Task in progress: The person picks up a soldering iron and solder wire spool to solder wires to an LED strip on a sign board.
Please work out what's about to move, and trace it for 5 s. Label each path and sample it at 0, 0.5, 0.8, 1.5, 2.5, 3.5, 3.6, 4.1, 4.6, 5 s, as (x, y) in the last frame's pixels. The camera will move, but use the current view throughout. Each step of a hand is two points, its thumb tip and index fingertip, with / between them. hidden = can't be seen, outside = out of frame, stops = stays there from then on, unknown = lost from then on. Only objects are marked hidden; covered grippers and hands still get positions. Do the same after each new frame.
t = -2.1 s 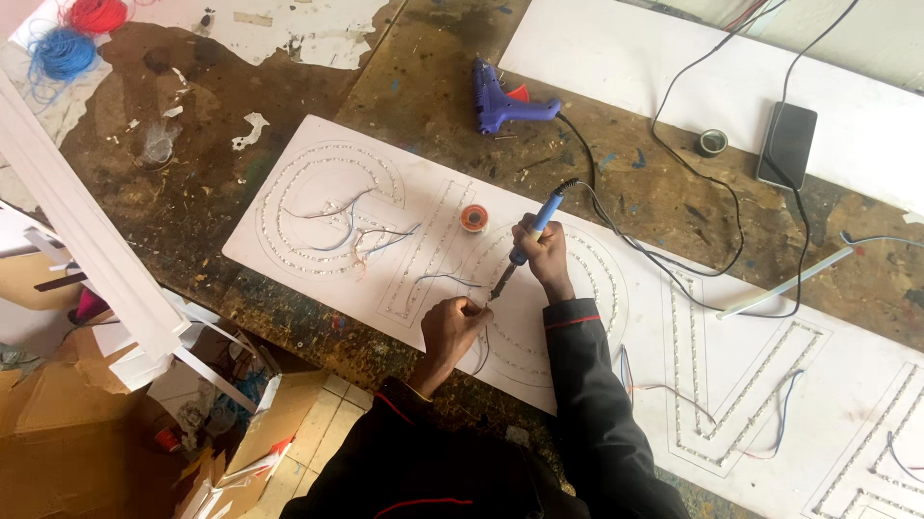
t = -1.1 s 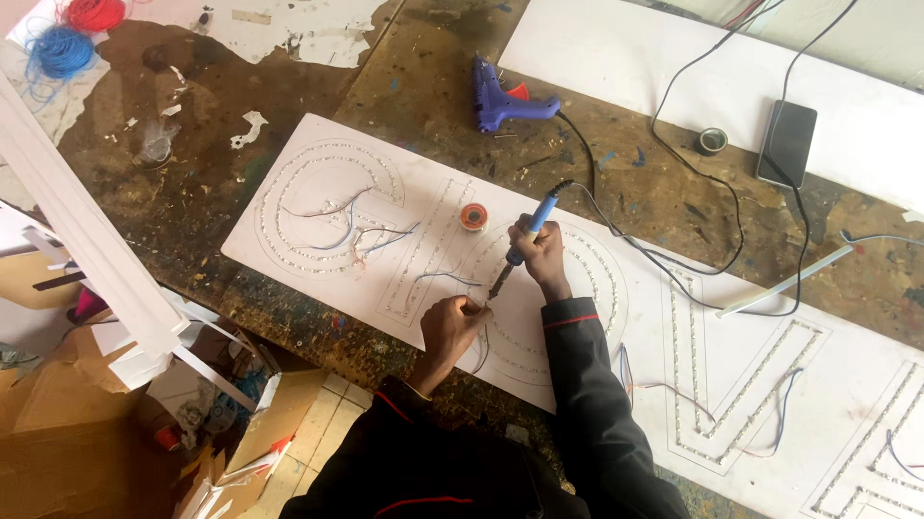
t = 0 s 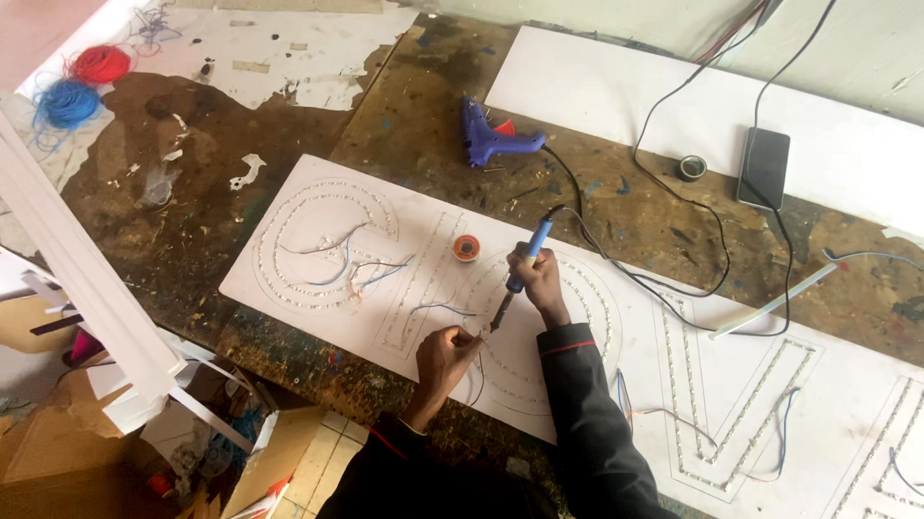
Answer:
blue soldering iron: (524, 268) (583, 246) (598, 253) (550, 279) (544, 286) stops
right hand: (506, 256)/(513, 271) (583, 224)/(587, 234) (592, 233)/(591, 246) (547, 261)/(550, 272) (531, 272)/(530, 284) (539, 271)/(537, 283) (537, 271)/(534, 284) (532, 270)/(531, 282) (533, 269)/(532, 281) (540, 271)/(538, 283)

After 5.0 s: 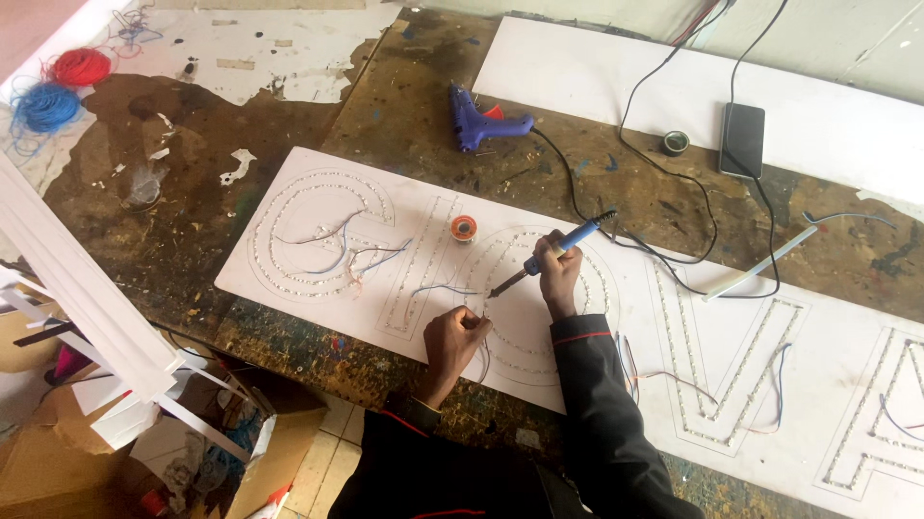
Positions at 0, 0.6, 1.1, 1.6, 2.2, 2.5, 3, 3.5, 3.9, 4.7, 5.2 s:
blue soldering iron: (544, 257) (539, 259) (543, 258) (538, 259) (537, 258) (537, 259) (536, 259) (535, 257) (520, 242) (512, 245) (511, 247)
right hand: (535, 242)/(534, 254) (526, 244)/(526, 257) (531, 243)/(529, 256) (526, 243)/(527, 255) (527, 242)/(527, 254) (527, 242)/(527, 252) (526, 244)/(525, 255) (521, 243)/(523, 257) (505, 231)/(509, 243) (495, 235)/(502, 249) (494, 233)/(504, 245)

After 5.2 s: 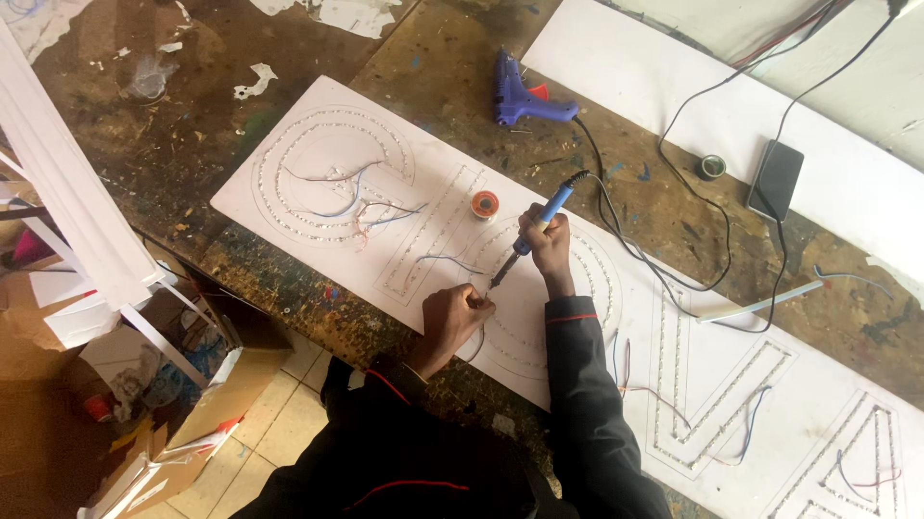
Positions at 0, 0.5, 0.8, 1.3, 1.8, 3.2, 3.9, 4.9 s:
blue soldering iron: (531, 236) (541, 232) (535, 234) (537, 236) (539, 235) (543, 237) (541, 239) (610, 233)
right hand: (517, 219)/(524, 233) (531, 217)/(533, 230) (521, 219)/(525, 233) (522, 220)/(524, 234) (525, 219)/(529, 235) (532, 220)/(537, 236) (527, 220)/(529, 237) (625, 209)/(625, 218)

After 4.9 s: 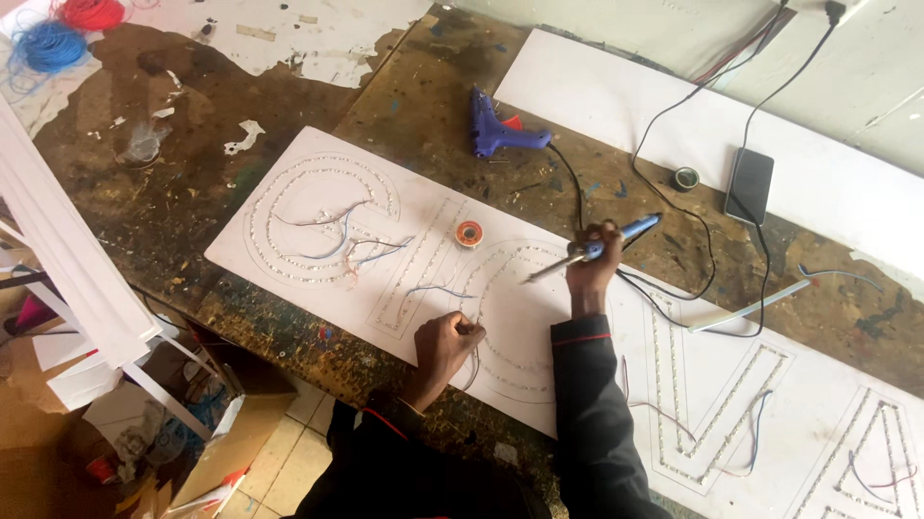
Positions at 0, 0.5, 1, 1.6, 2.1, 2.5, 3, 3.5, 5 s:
blue soldering iron: (591, 251) (609, 246) (539, 254) (523, 261) (524, 261) (523, 261) (538, 257) (537, 257) (523, 259)
right hand: (602, 226)/(604, 235) (605, 230)/(615, 238) (527, 241)/(528, 250) (509, 246)/(516, 261) (509, 246)/(513, 260) (507, 247)/(516, 261) (529, 241)/(531, 253) (527, 242)/(531, 254) (509, 244)/(512, 256)

